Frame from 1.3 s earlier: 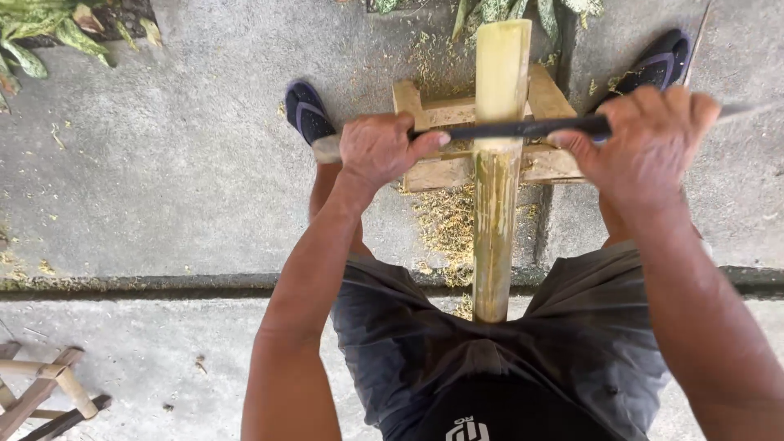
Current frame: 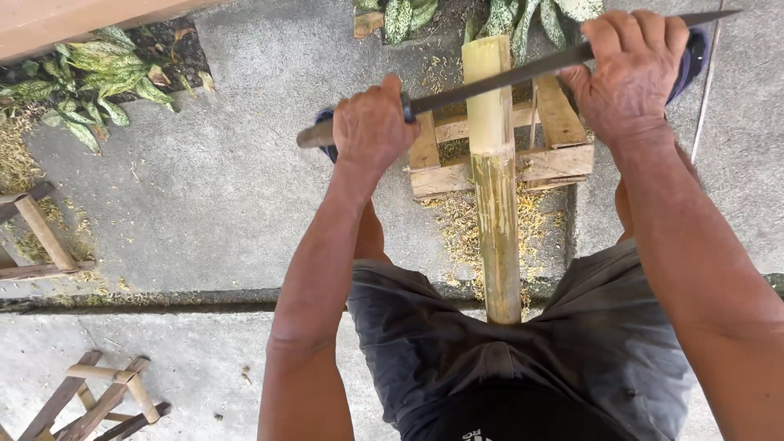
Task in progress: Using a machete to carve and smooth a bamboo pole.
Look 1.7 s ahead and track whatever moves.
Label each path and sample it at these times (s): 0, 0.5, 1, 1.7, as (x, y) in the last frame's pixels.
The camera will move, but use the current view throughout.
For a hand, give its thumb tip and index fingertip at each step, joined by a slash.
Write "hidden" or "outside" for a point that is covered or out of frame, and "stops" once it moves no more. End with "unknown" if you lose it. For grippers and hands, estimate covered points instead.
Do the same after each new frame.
machete with wooden handle: (517, 75) (504, 78) (502, 57) (501, 74)
left hand: (415, 121)/(393, 113) (408, 95)/(395, 99) (412, 85)/(396, 86) (414, 92)/(403, 79)
right hand: (558, 78)/(598, 50) (574, 63)/(574, 44) (569, 61)/(563, 36) (571, 53)/(563, 28)

